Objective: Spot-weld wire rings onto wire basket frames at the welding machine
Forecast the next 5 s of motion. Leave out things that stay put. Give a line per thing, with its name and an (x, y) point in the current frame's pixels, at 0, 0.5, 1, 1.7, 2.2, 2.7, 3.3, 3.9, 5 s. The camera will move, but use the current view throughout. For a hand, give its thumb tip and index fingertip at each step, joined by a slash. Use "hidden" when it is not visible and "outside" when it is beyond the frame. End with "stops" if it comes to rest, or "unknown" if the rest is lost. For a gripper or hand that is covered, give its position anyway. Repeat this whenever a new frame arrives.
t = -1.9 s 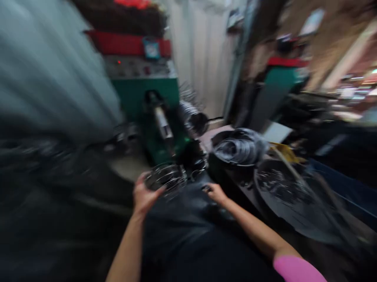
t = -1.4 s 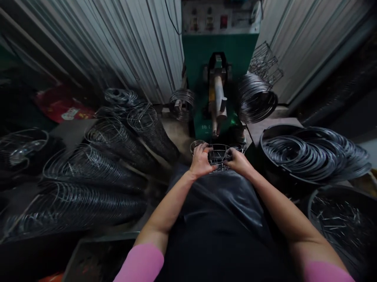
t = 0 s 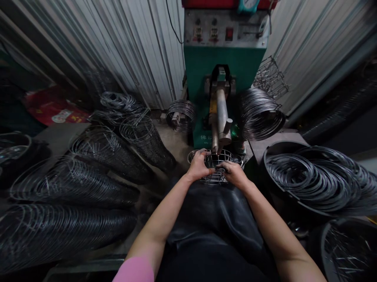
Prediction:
round wire basket: (215, 167) (214, 165) (216, 165) (214, 164) (212, 164) (209, 171) (218, 179) (219, 185) (213, 168)
bunch of short wire pieces: (222, 167) (220, 164) (223, 161) (246, 201) (250, 196) (254, 201) (241, 196) (226, 191) (221, 168)
left hand: (214, 170)/(211, 154) (215, 164)/(210, 150) (214, 162)/(209, 149) unknown
right hand: (224, 171)/(215, 168) (222, 166)/(215, 163) (222, 163)/(217, 158) (242, 196)/(244, 195) (250, 191)/(250, 190) (253, 196)/(252, 194) (233, 191)/(229, 185) (225, 197)/(218, 189) (218, 170)/(216, 169)

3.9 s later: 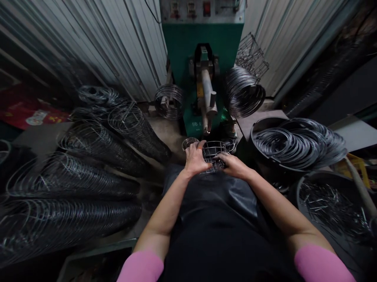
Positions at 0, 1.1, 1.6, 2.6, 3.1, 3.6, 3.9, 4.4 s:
round wire basket: (213, 157) (207, 145) (207, 141) (198, 140) (202, 153) (203, 157) (213, 151) (211, 153)
bunch of short wire pieces: (219, 161) (213, 143) (222, 142) (233, 164) (243, 168) (235, 176) (230, 168) (221, 153)
left hand: (211, 163)/(206, 141) (207, 148)/(201, 130) (207, 142)/(199, 125) (198, 147)/(194, 141) (196, 158)/(191, 150) (208, 162)/(197, 146) (210, 159)/(203, 139) (210, 161)/(205, 139)
right hand: (218, 166)/(212, 160) (211, 145)/(209, 145) (214, 143)/(215, 138) (232, 158)/(233, 157) (241, 160)/(241, 160) (236, 180)/(234, 177) (232, 163)/(228, 160) (217, 155)/(215, 153)

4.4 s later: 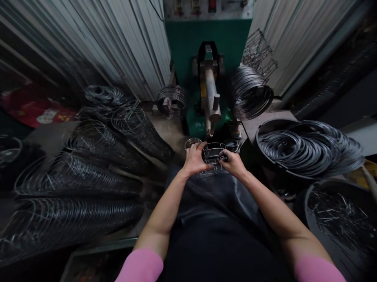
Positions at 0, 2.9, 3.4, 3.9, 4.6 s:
bunch of short wire pieces: (223, 157) (239, 168) (233, 166) (227, 164) (222, 163)
right hand: (219, 160)/(217, 158) (235, 162)/(236, 162) unknown

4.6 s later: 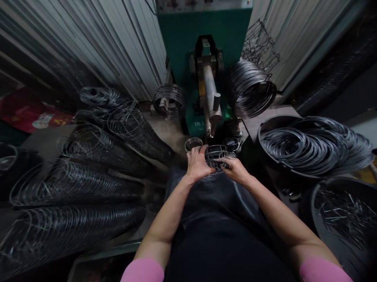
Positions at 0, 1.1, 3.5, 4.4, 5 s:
round wire basket: (217, 160) (214, 155) (208, 154) (212, 158) (213, 154)
bunch of short wire pieces: (224, 165) (220, 161) (245, 179) (240, 177) (245, 190)
left hand: (215, 169)/(208, 146) (211, 162)/(206, 141) (206, 161)/(199, 148) (208, 167)/(199, 145) (212, 159)/(204, 137)
right hand: (221, 166)/(213, 162) (220, 163)/(211, 161) (243, 181)/(241, 181) (240, 182)/(232, 175) (243, 185)/(240, 182)

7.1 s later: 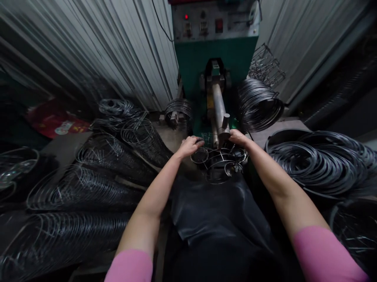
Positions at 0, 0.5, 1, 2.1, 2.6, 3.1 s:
round wire basket: (217, 163) (215, 174) (140, 216) (148, 214) hidden hidden
round wire grid frame: hidden hidden (205, 157) (202, 169) (207, 194) (218, 213)
bunch of short wire pieces: hidden hidden hidden (225, 165) (239, 190) (307, 170)
left hand: (204, 142)/(205, 142) (203, 174)/(210, 177) (111, 231)/(122, 218) (163, 226)/(165, 225) (171, 193)/(177, 182) (204, 200)/(200, 188)
right hand: (221, 136)/(223, 140) (219, 151)/(221, 153) (223, 151)/(218, 155) (215, 168)/(221, 169) (235, 183)/(233, 190) (302, 169)/(304, 166)

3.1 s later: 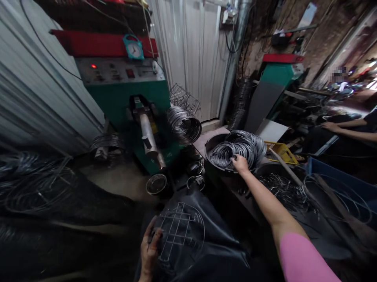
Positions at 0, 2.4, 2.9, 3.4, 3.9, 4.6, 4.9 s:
round wire grid frame: (180, 233) hidden hidden hidden (180, 225) (181, 229) (181, 229)
thin wire ring: hidden (198, 138) (229, 117) (190, 198) (181, 230) stops
bunch of short wire pieces: (234, 158) (210, 139) (216, 122) (203, 166) (193, 196) (200, 204) (198, 203)
right hand: (231, 159)/(232, 156) (208, 139)/(207, 138) (213, 122)/(214, 121) (202, 169)/(200, 163) (187, 198)/(185, 198) (194, 207)/(192, 204) (193, 206)/(189, 204)

